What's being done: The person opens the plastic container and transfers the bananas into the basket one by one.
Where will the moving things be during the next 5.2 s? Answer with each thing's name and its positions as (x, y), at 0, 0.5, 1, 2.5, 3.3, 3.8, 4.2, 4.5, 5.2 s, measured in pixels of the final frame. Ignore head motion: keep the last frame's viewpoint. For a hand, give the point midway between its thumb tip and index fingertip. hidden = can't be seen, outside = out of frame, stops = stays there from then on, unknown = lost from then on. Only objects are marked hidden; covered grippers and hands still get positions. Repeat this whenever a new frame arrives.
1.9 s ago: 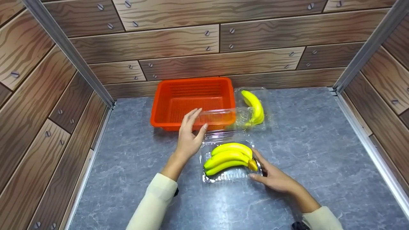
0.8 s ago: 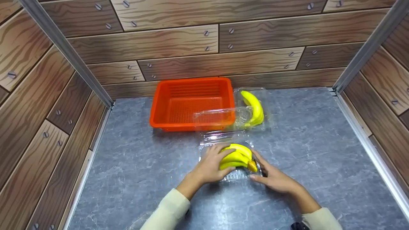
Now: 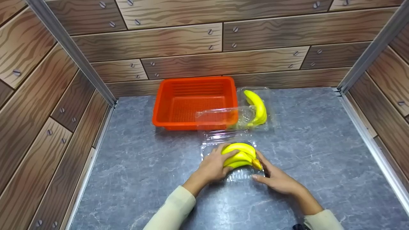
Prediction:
bunch of yellow bananas: (236, 157) (237, 157) (237, 157) (237, 158) (223, 147) (212, 143) (202, 142) (196, 142) (177, 125)
left hand: (241, 160) (242, 161) (242, 161) (242, 160) (229, 152) (218, 147) (209, 146) (203, 145) (184, 127)

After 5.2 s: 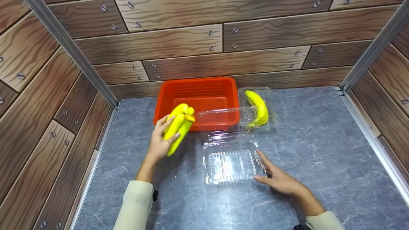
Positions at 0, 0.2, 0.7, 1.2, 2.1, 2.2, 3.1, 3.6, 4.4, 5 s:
bunch of yellow bananas: (178, 127) (177, 117) (178, 97) (179, 97) (181, 104) stops
clear plastic clamshell container: (231, 149) (231, 149) (231, 149) (231, 149) (231, 149) (231, 149) (231, 149) (231, 149) (232, 148) (247, 149)
left hand: (185, 127) (182, 120) (183, 102) (185, 102) (186, 109) (186, 110) (189, 115) (207, 146) (216, 150) (230, 151)
right hand: (261, 164) (260, 164) (260, 164) (261, 164) (261, 164) (261, 164) (260, 164) (261, 164) (259, 164) (270, 155)

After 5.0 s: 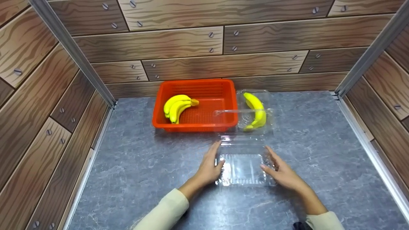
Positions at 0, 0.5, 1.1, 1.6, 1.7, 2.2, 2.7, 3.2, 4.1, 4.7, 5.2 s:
clear plastic clamshell container: (245, 150) (266, 150) (287, 152) (297, 148) (299, 147) (305, 141) (305, 139) (302, 133) (300, 125) (297, 119) (298, 118)
left hand: (228, 153) (246, 151) (264, 150) (276, 148) (279, 149) (283, 157) (285, 154) (285, 149) (288, 143) (289, 141) (290, 140)
right hand: (267, 157) (284, 156) (307, 158) (322, 155) (326, 153) (334, 150) (339, 149) (336, 153) (336, 144) (333, 137) (336, 135)

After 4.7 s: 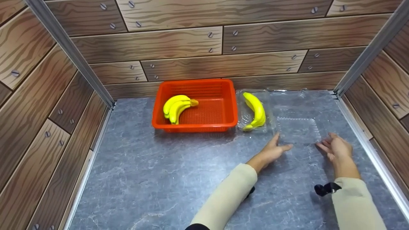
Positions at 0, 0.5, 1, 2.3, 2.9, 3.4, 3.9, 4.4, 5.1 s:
clear plastic clamshell container: (254, 111) (254, 111) (254, 111) (254, 111) (254, 111) (255, 111) (256, 117) (259, 126) (263, 135)
single yellow banana: (258, 109) (258, 109) (258, 109) (258, 109) (258, 109) (259, 109) (258, 114) (262, 123) (265, 131)
left hand: (289, 141) (290, 140) (281, 144) (225, 150) (228, 149) (228, 149) (231, 150) (238, 143) (246, 130)
right hand: (332, 136) (335, 134) (343, 139) (277, 133) (272, 120) (270, 119) (273, 125) (277, 134) (281, 140)

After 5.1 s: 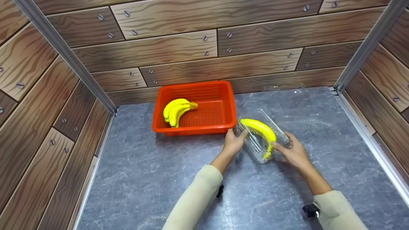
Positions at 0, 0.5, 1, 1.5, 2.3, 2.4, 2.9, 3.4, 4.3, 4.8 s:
clear plastic clamshell container: (263, 135) (263, 141) (261, 144) (258, 146) (252, 153) (251, 153) (243, 156) (239, 156) stops
single yellow banana: (264, 130) (265, 136) (262, 138) (261, 140) (255, 146) (254, 147) (245, 150) (242, 150) stops
left hand: (246, 130) (244, 135) (244, 138) (243, 139) (236, 149) (235, 149) (227, 155) (224, 158) (222, 156) (226, 152)
right hand: (281, 139) (283, 142) (281, 141) (278, 141) (272, 146) (271, 146) (262, 147) (261, 145) (263, 144) (267, 150)

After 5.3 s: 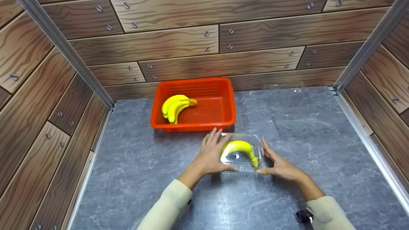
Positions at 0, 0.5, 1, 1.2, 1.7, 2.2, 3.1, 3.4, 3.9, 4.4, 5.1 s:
left hand: (240, 154) (250, 155) unknown

